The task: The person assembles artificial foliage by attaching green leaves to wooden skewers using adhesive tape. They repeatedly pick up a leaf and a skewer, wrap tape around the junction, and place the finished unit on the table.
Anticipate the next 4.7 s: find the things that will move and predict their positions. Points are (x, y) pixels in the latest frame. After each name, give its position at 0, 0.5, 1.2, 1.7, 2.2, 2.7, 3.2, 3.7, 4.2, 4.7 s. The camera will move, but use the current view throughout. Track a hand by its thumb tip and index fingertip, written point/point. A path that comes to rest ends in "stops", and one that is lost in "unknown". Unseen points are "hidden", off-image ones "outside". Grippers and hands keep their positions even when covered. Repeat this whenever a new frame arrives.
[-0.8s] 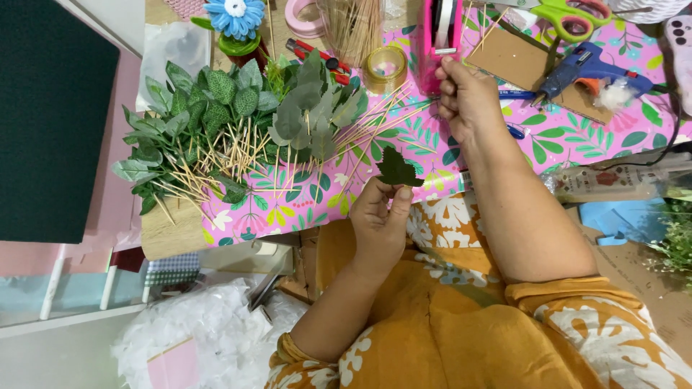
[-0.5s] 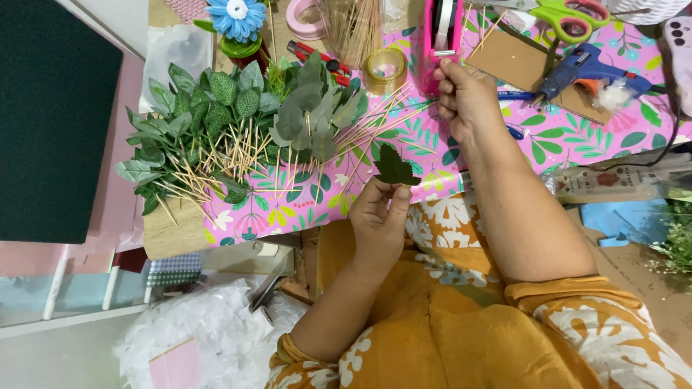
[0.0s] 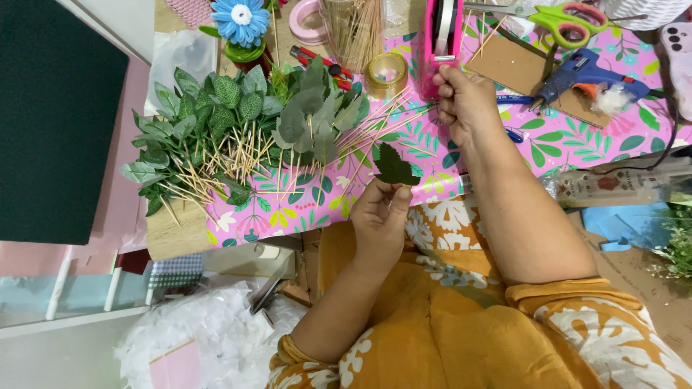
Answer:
dark green serrated leaf with wooden skewer: (394, 168) (392, 166) (381, 153) (425, 156) (434, 151) (424, 149) (421, 157) (442, 168) (457, 159) (458, 160)
left hand: (406, 190)/(406, 194) (405, 190)/(405, 193) (398, 184)/(398, 185) (419, 184)/(416, 186) (424, 185)/(426, 187) (424, 191)/(421, 190) (411, 185)/(412, 187) (419, 186)/(421, 191) stops
right hand: (443, 65)/(437, 79) (439, 68)/(437, 79) (430, 149)/(435, 164) (426, 193)/(428, 196) (431, 187)/(443, 194) (425, 185)/(442, 187) (446, 187)/(432, 173) (430, 195)/(434, 186) (429, 182)/(437, 179) (426, 184)/(433, 183)

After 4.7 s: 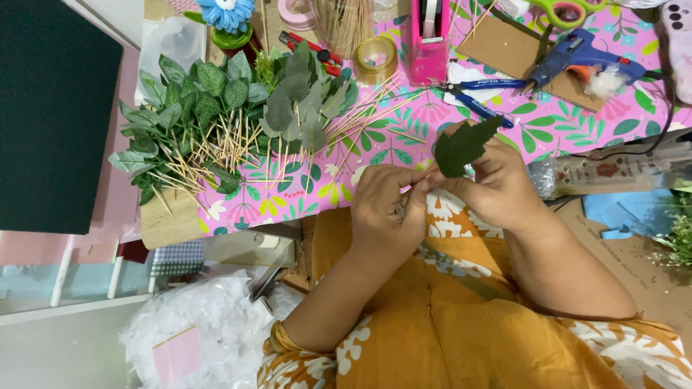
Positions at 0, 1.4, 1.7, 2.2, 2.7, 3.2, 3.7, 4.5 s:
dark green serrated leaf with wooden skewer: (462, 149) (477, 170) (474, 153) (459, 150) (470, 153) (488, 151) (480, 143) (482, 144)
left hand: (425, 177)/(423, 178) (437, 198)/(435, 201) (442, 188)/(433, 180) (425, 186)/(427, 179) (432, 192)/(435, 193) (446, 196)/(445, 188) (444, 196)/(446, 193) (451, 202)/(458, 207)
right hand: (429, 174)/(435, 174) (439, 200)/(437, 191) (439, 183)/(439, 175) (435, 172)/(443, 174) (440, 184)/(439, 181) (451, 184)/(449, 178) (450, 185)/(452, 178) (462, 197)/(459, 181)

